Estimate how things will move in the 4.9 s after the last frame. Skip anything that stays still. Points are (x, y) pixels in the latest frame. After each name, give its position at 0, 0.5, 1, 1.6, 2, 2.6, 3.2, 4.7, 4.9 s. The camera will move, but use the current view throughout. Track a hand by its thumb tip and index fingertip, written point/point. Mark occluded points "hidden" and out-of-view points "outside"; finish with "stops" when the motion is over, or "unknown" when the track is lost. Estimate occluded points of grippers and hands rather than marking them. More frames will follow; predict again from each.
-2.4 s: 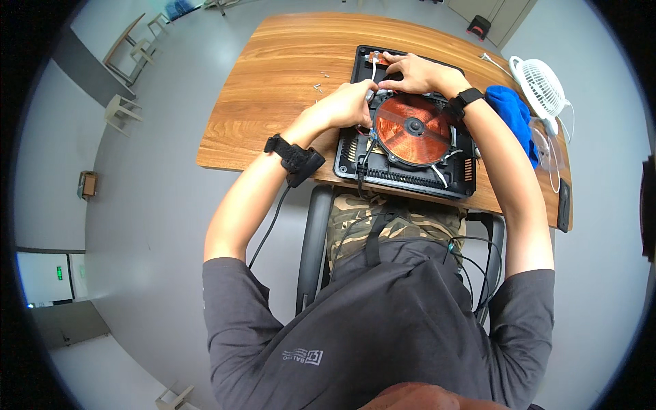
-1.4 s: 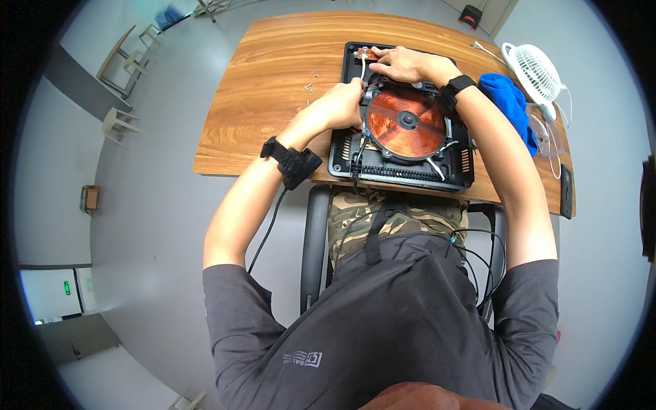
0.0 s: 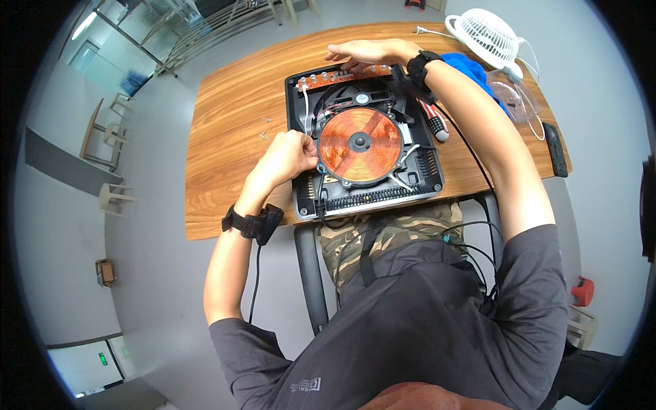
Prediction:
red and black screwdriver: (432, 116) (432, 116) (432, 116) (432, 116) (432, 116) (432, 116) (436, 121) (404, 78) (403, 79)
white ribbon cable: (306, 113) (303, 115) (295, 120) (295, 121) (294, 127) (313, 105) stops
left hand: (313, 159)/(309, 158) (315, 159)/(312, 154) (317, 156)/(314, 153) (322, 154)/(318, 152) (303, 141)/(305, 135) (267, 118)/(267, 117) (261, 111)/(260, 112) (339, 104)/(336, 98) (340, 106)/(336, 99)
right hand: (327, 48)/(325, 58) (326, 54)/(330, 59) (329, 67)/(337, 74) (337, 68)/(339, 75) (388, 62)/(388, 56) (423, 97)/(431, 92) (421, 111)/(431, 113) (393, 84)/(391, 68) (393, 85)/(392, 69)

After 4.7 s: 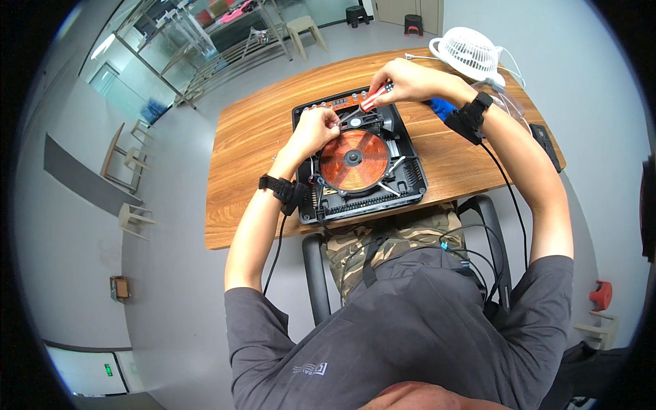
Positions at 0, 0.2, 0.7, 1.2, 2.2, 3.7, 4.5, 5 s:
red and black screwdriver: (375, 98) (374, 99) (369, 95) (382, 70) (382, 75) (378, 78) stops
small silver screw: (338, 124) (338, 125) (344, 121) (375, 108) hidden hidden hidden hidden
left hand: (337, 129)/(334, 124) (337, 130)/(334, 125) (343, 126)/(339, 122) (375, 113)/(370, 112) (379, 117)/(377, 115) (360, 123)/(363, 119) stops
right hand: (376, 106)/(375, 93) (375, 107)/(376, 94) (366, 103)/(372, 84) (371, 64)/(374, 51) (367, 70)/(371, 56) (365, 61)/(374, 51) (382, 72)/(383, 66) (363, 72)/(380, 67)

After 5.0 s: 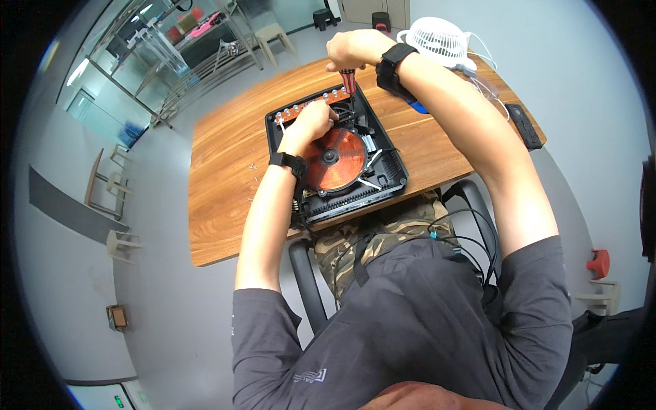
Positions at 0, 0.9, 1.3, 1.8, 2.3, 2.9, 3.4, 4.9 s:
right hand: (332, 70)/(349, 63) (335, 68)/(355, 63) (341, 75)/(357, 68) (351, 78)/(348, 56) (343, 69)/(356, 63) (341, 78)/(353, 69) (353, 82)/(356, 66) (344, 85)/(355, 69)

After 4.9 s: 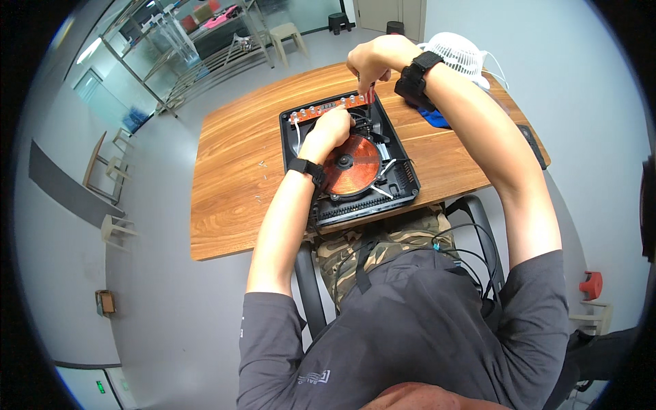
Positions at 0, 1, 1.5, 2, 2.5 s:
left hand: (348, 127)/(350, 125) (344, 128)/(349, 125) (296, 141)/(302, 133) (247, 177)/(248, 173) (259, 167)/(258, 161)

